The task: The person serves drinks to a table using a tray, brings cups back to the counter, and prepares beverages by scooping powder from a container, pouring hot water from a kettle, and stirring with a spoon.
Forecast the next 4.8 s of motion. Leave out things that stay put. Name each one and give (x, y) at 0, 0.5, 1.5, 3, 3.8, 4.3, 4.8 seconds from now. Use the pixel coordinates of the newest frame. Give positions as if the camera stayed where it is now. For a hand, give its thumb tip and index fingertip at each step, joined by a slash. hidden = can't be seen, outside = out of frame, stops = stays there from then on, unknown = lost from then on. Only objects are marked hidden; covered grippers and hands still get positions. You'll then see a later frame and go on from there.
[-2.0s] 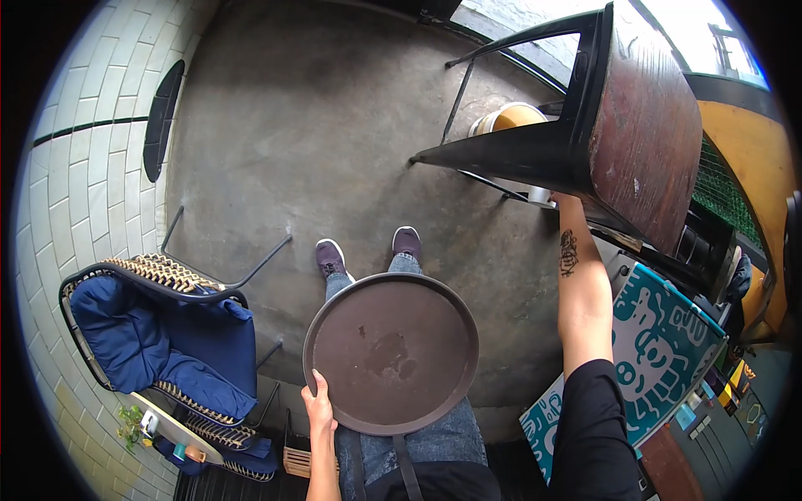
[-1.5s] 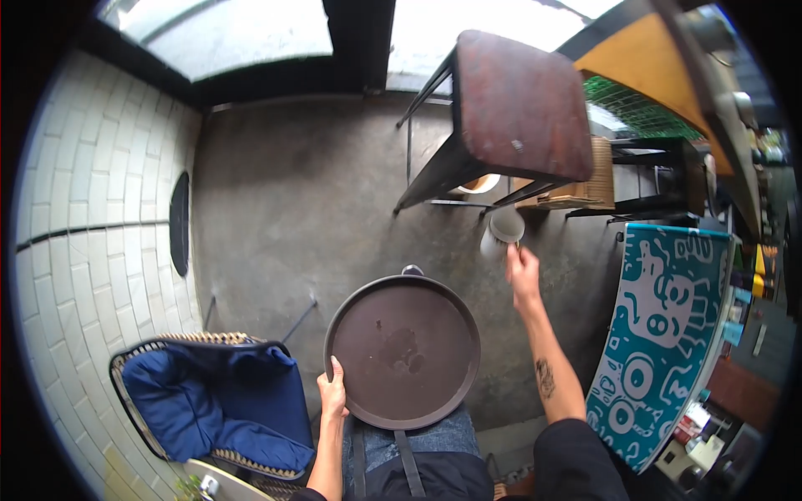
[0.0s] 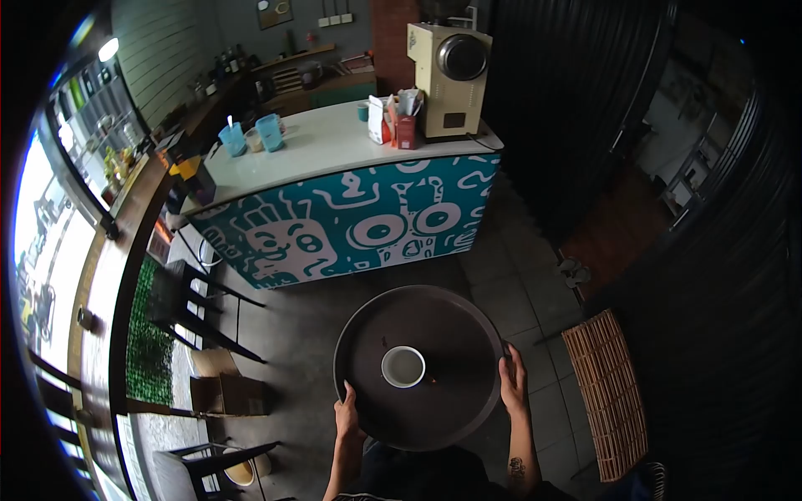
round brown serving tray: (420, 367) (498, 256) (557, 151) (461, 75) (397, 73) (357, 83) (347, 84)
white mug with gold handle: (403, 367) (487, 251) (554, 150) (462, 75) (395, 72) (354, 82) (344, 84)
left hand: (342, 381)/(359, 384) (443, 228)/(439, 245) (522, 138)/(515, 153) (450, 77)/(453, 80) (391, 78)/(394, 81) (345, 85)/(350, 88) (332, 89)/(336, 93)
right hand: (500, 359)/(505, 343) (552, 276)/(552, 280) (593, 157)/(592, 164) (474, 69)/(475, 73) (402, 64)/(405, 66) (370, 76)/(371, 78) (361, 77)/(363, 76)

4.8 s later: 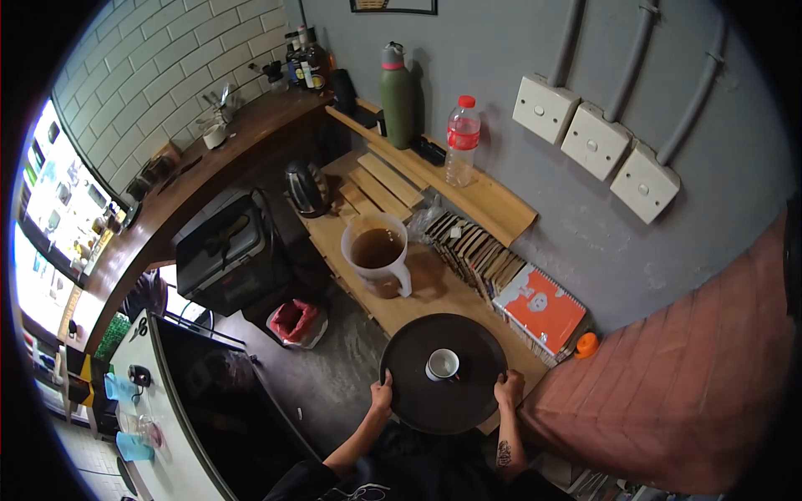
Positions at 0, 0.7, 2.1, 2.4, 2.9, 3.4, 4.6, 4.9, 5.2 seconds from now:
round brown serving tray: (444, 373) (454, 350) hidden hidden hidden hidden hidden hidden hidden
white mug with gold handle: (442, 364) (451, 349) outside outside outside outside outside outside outside
left hand: (387, 368)/(396, 374) (398, 348)/(404, 357) outside outside outside outside outside outside outside
right hand: (501, 374)/(505, 379) (456, 365)/(456, 362) outside outside outside/(202, 499) outside outside stops

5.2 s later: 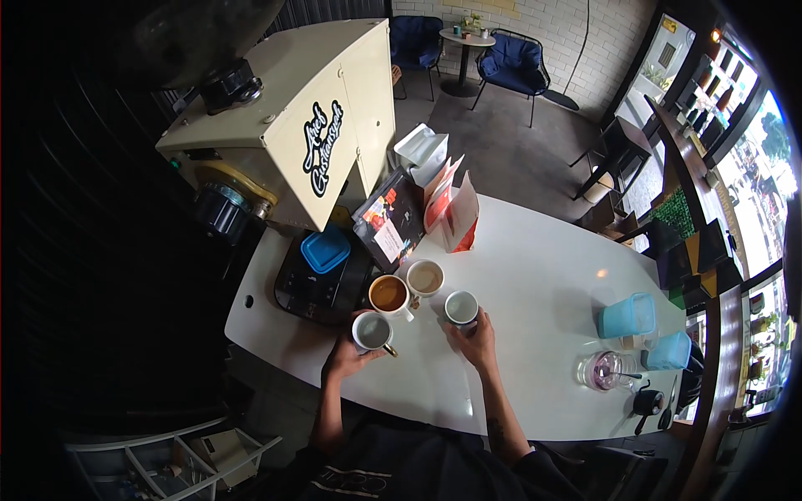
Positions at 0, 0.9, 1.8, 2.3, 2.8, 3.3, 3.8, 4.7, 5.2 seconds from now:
white mug with gold handle: (371, 331) (379, 318) (372, 310) stops
teal cup with white interior: (461, 309) (456, 297) (462, 303) (491, 332) (530, 373) (558, 373) (583, 378) (590, 379) (590, 379)
left hand: (387, 351)/(374, 316) (395, 342)/(384, 304) (371, 336)/(342, 290) (440, 358)/(436, 325) (525, 393)/(530, 355) (558, 392)/(563, 364) (584, 392)/(586, 365) (635, 343)/(634, 304) (643, 346)/(650, 295)
right hand: (448, 326)/(467, 307) (444, 313)/(464, 296) (446, 315)/(470, 290) (475, 345)/(497, 319) (512, 389)/(538, 357) (599, 423)/(607, 412) (653, 428)/(664, 423) (643, 414)/(670, 399) (644, 414)/(669, 398)

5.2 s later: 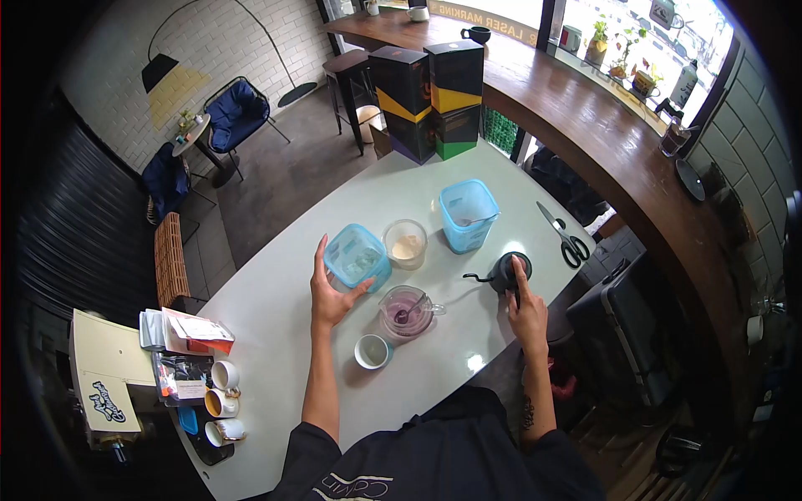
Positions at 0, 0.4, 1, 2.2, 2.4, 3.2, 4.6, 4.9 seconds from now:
blue plastic container of green powder: (357, 258) (362, 269) (359, 275) (363, 276) (362, 278) (364, 283) stops
long metal spoon: (477, 219) (477, 219) (477, 218) (475, 239) (482, 225) (391, 292) (380, 277) (377, 277)
left hand: (373, 280)/(327, 234) (381, 296)/(336, 250) (380, 302)/(333, 258) (383, 304)/(335, 258) (382, 305)/(336, 262) (386, 310)/(338, 267) stops
right hand: (510, 298)/(518, 258) (521, 261)/(529, 257) (485, 205)/(494, 217) (491, 250)/(498, 256) (507, 235)/(508, 244) (409, 288)/(406, 293) (386, 288)/(384, 280) (386, 290)/(384, 282)

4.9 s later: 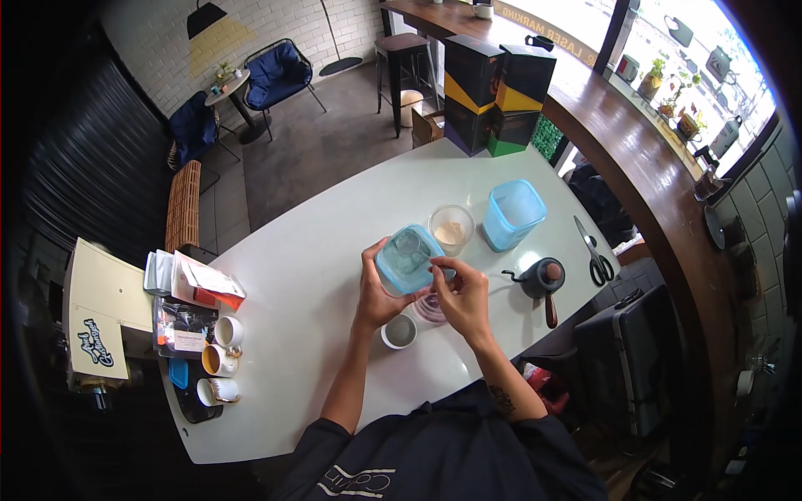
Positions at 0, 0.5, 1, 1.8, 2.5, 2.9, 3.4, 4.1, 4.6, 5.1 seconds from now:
blue plastic container of green powder: (409, 261) (409, 260) (408, 260) (410, 255) (405, 236) stops
long metal spoon: (425, 256) (424, 260) (423, 267) (445, 266) (468, 270) (446, 312) (433, 327) (534, 224) (475, 238) (475, 238)
left hand: (428, 291)/(385, 241) (428, 290)/(385, 242) (428, 291)/(384, 241) (428, 288)/(386, 237) (412, 274)/(360, 216) (400, 356)/(379, 304) (421, 345)/(400, 314) (418, 342)/(405, 319) stops
right hand: (434, 271)/(432, 262) (438, 273)/(434, 266) (439, 273)/(434, 268) (476, 270)/(465, 269) (532, 282)/(517, 276) (499, 309)/(487, 308) (469, 335)/(460, 334) (574, 247)/(563, 239) (504, 236)/(496, 237) (509, 268)/(517, 245)

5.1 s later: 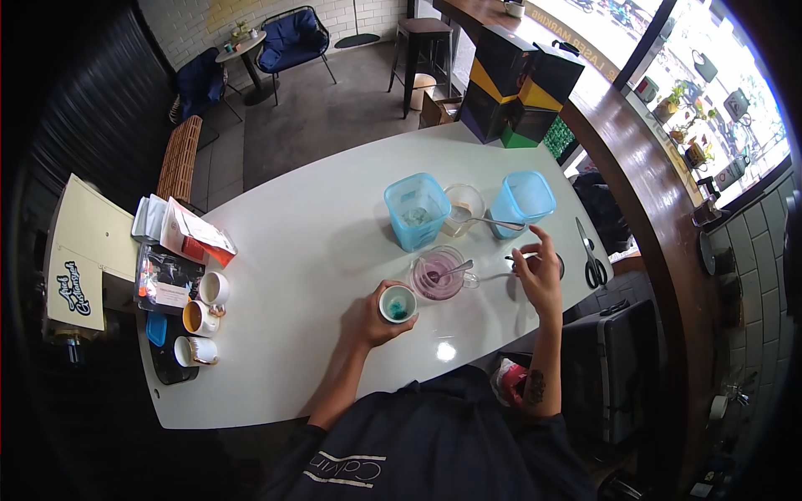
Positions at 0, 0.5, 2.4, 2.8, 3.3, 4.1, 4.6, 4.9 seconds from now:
teal cup with white interior: (397, 304) (441, 329) (464, 329) hidden hidden (464, 328) stops
black gooseneck kettle with wooden handle: (545, 267) (542, 269) (530, 306) (535, 306) (540, 301) stops
left hand: (416, 316)/(407, 291) (450, 347)/(455, 317) (472, 348)/(477, 319) unknown
right hand: (516, 253)/(525, 232) (537, 303)/(562, 262) (538, 338)/(541, 300) (542, 338)/(546, 300) (547, 335)/(551, 297) stops

